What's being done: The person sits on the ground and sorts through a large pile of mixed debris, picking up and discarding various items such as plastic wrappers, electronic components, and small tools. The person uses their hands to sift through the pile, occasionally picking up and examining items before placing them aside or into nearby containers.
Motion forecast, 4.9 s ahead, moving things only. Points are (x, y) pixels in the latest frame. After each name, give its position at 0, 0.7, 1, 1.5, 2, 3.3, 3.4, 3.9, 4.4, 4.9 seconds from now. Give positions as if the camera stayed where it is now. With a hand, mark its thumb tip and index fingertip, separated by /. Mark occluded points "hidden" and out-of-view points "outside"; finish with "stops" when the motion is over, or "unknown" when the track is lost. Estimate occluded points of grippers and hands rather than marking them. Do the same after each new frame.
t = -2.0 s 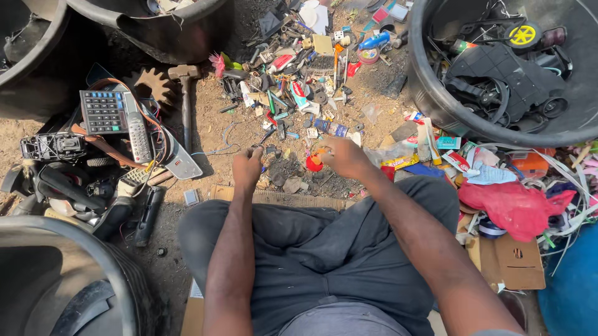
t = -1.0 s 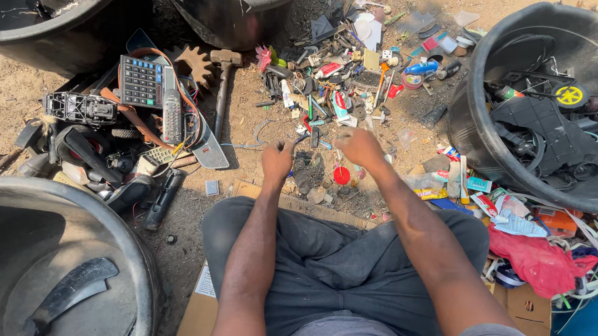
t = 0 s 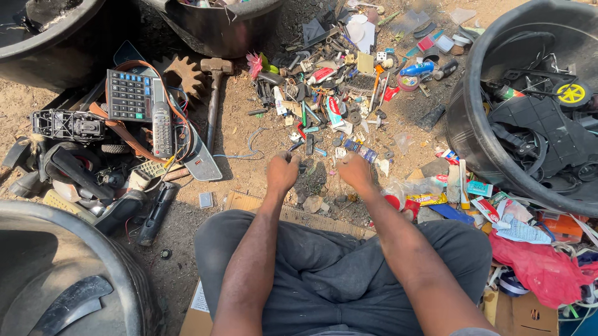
handful of small black and blue plastic bits: hidden (282, 185) (282, 185) (282, 185) hidden (336, 179) (321, 176) (333, 191) (402, 181) (436, 185)
left hand: (298, 156)/(293, 158) (268, 145)/(265, 147) (287, 156)/(280, 146) (255, 152)/(254, 157) (285, 169)/(280, 173) (291, 162)/(283, 161) (313, 166)/(306, 162) (282, 153)/(282, 160) (304, 161)/(298, 162) (304, 162)/(298, 163)
right hand: (336, 161)/(342, 160) (327, 146)/(324, 152) (330, 155)/(330, 159) (293, 131)/(291, 140) (298, 175)/(295, 170) (336, 156)/(326, 160) (338, 158)/(323, 165) (345, 172)/(339, 176) (426, 164)/(415, 170) (459, 166)/(449, 168)

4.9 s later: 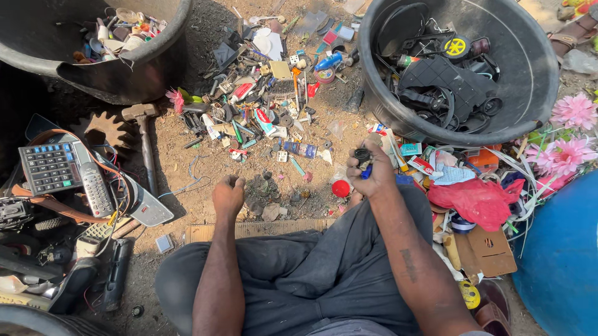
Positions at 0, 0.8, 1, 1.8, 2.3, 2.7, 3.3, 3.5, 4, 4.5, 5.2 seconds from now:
small teal plastic stick: (297, 166) hidden hidden (321, 154) (357, 121) (380, 106) (333, 125) (325, 125) (316, 133) hidden hidden
teal, white and red toothpaste tube: (264, 121) (264, 121) (264, 121) (264, 121) (264, 121) (264, 121) (264, 121) (264, 121) hidden hidden (287, 181)
left hand: (242, 178)/(238, 180) (261, 178)/(254, 171) (247, 203)/(240, 201) (282, 194)/(275, 191) (349, 176)/(336, 167) (331, 150)/(334, 140) (275, 99)/(256, 86) (273, 100)/(252, 87) (274, 170)/(263, 147) (221, 186)/(224, 191) (238, 178)/(227, 174)
right hand: (369, 140)/(362, 144) (291, 163)/(294, 161) (294, 165)/(299, 164) (326, 163)/(331, 159) (344, 120)/(343, 118) (366, 101)/(365, 100) (324, 120)/(323, 119) (315, 119)/(315, 119) (308, 132)/(308, 131) (262, 175)/(250, 163) (282, 180)/(282, 171)

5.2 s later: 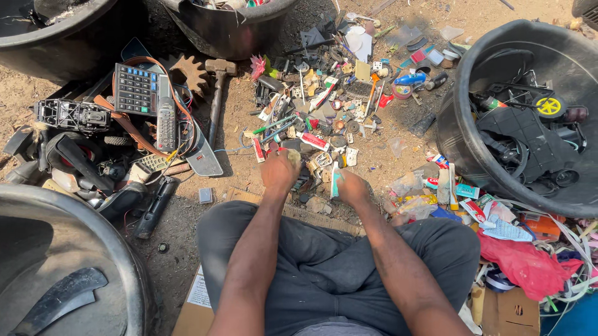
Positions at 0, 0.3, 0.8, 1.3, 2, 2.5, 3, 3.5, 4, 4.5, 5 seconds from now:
round cream plastic lid: (292, 158) (287, 147) (283, 146) (290, 149) (296, 147) (288, 158) (291, 14) hidden hidden hidden hidden
flat whitish plastic piece: hidden hidden (316, 111) (302, 141) (289, 158) (283, 101) (274, 25) hidden hidden hidden hidden
bunch of flat black plastic pieces: hidden hidden hidden hidden hidden hidden hidden hidden (328, 161) (335, 174) (338, 169)
left hand: (297, 162)/(287, 155) (294, 158)/(285, 143) (285, 146)/(280, 133) (290, 136)/(288, 136) (280, 131)/(293, 136) (294, 163)/(283, 138) (267, 32)/(245, 29) (293, 165)/(295, 154) (318, 162)/(316, 164) (307, 143)/(300, 137) (291, 140)/(291, 135)
right hand: (336, 178)/(337, 170) (334, 161)/(339, 151) (321, 116)/(314, 104) (307, 130)/(306, 132) (305, 132)/(305, 128) (353, 184)/(355, 171) (340, 172)/(343, 159) (336, 176)/(338, 164) (329, 168)/(335, 155) (335, 173)/(338, 162) (337, 168)/(339, 157)

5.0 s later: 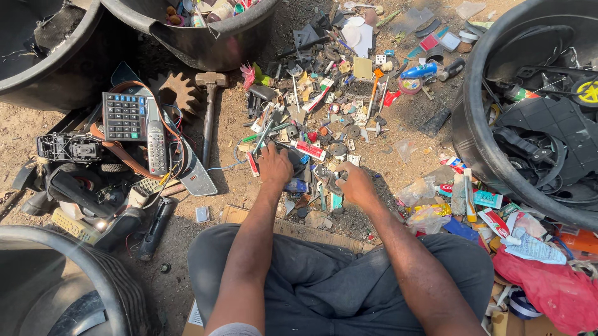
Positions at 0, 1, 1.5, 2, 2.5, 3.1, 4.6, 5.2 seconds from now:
bunch of flat black plastic pieces: (337, 182) (347, 162) (349, 161) (346, 160) (284, 188) (297, 184) (279, 163) (279, 162)
left hand: (285, 154)/(285, 148) (303, 175)/(304, 164) (308, 174)/(304, 170) (305, 156)/(305, 159) (276, 175)/(282, 172) (292, 162)/(302, 164) (292, 168)/(289, 159) (291, 167)/(289, 160)
right hand: (336, 182)/(338, 169) (347, 161)/(347, 155) (350, 160)/(356, 150) (348, 161)/(348, 149) (330, 171)/(314, 159) (318, 175)/(323, 160) (321, 191)/(324, 176) (347, 162)/(366, 149)

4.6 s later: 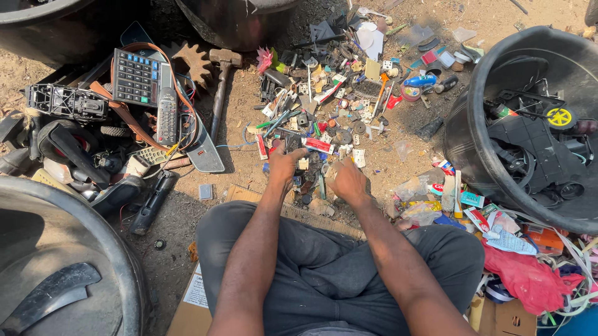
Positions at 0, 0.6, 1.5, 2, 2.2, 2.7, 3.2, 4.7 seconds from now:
bunch of flat black plastic pieces: (292, 147) (290, 146) (292, 146) (317, 191) (319, 193) (330, 186) (481, 204) hidden
bunch of white plastic socket pieces: (359, 158) (358, 155) (365, 146) (333, 180) (333, 181) (340, 177) (491, 207) hidden
left hand: (305, 152)/(302, 144) (302, 152)/(300, 145) (305, 151)/(302, 143) (328, 199)/(328, 194) (331, 200)/(332, 193) (334, 196)/(332, 187) (491, 225)/(486, 203) (322, 169)/(321, 173)
right hand: (328, 178)/(331, 164) (352, 154)/(369, 144) (354, 141)/(358, 137) (333, 186)/(331, 175) (330, 188)/(330, 178) (342, 184)/(347, 172) (497, 216)/(480, 202) (338, 176)/(340, 167)

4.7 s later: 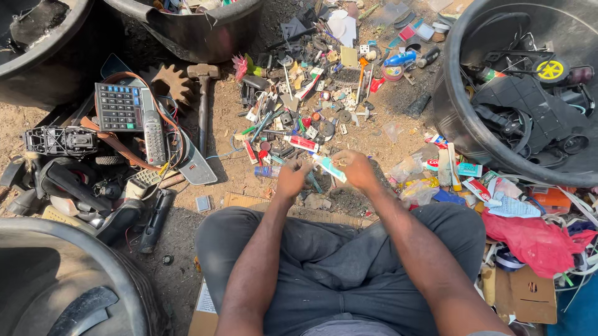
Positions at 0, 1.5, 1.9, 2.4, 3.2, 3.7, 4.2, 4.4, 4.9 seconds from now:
teal, white and red toothpaste tube: (330, 168) hidden hidden hidden hidden hidden hidden hidden (381, 199)
handful of small dark and yellow plastic parts: hidden (299, 170) (298, 168) (301, 168) (303, 163) (299, 160) (281, 155) (269, 157) (255, 157)
left hand: (311, 165)/(311, 169) (291, 148)/(301, 150) (290, 148)/(295, 149) (291, 146)/(298, 148) (294, 144)/(302, 145) (290, 144)/(298, 144) (274, 141)/(275, 136) (260, 143)/(262, 139) (246, 143)/(247, 139)
right hand: (329, 169)/(330, 161) (325, 136)/(326, 136) (317, 141)/(319, 138) (325, 134)/(327, 127) (317, 137)/(315, 132) (319, 145)/(318, 138) (321, 162)/(319, 149) (329, 147)/(328, 142) (306, 166)/(312, 165)

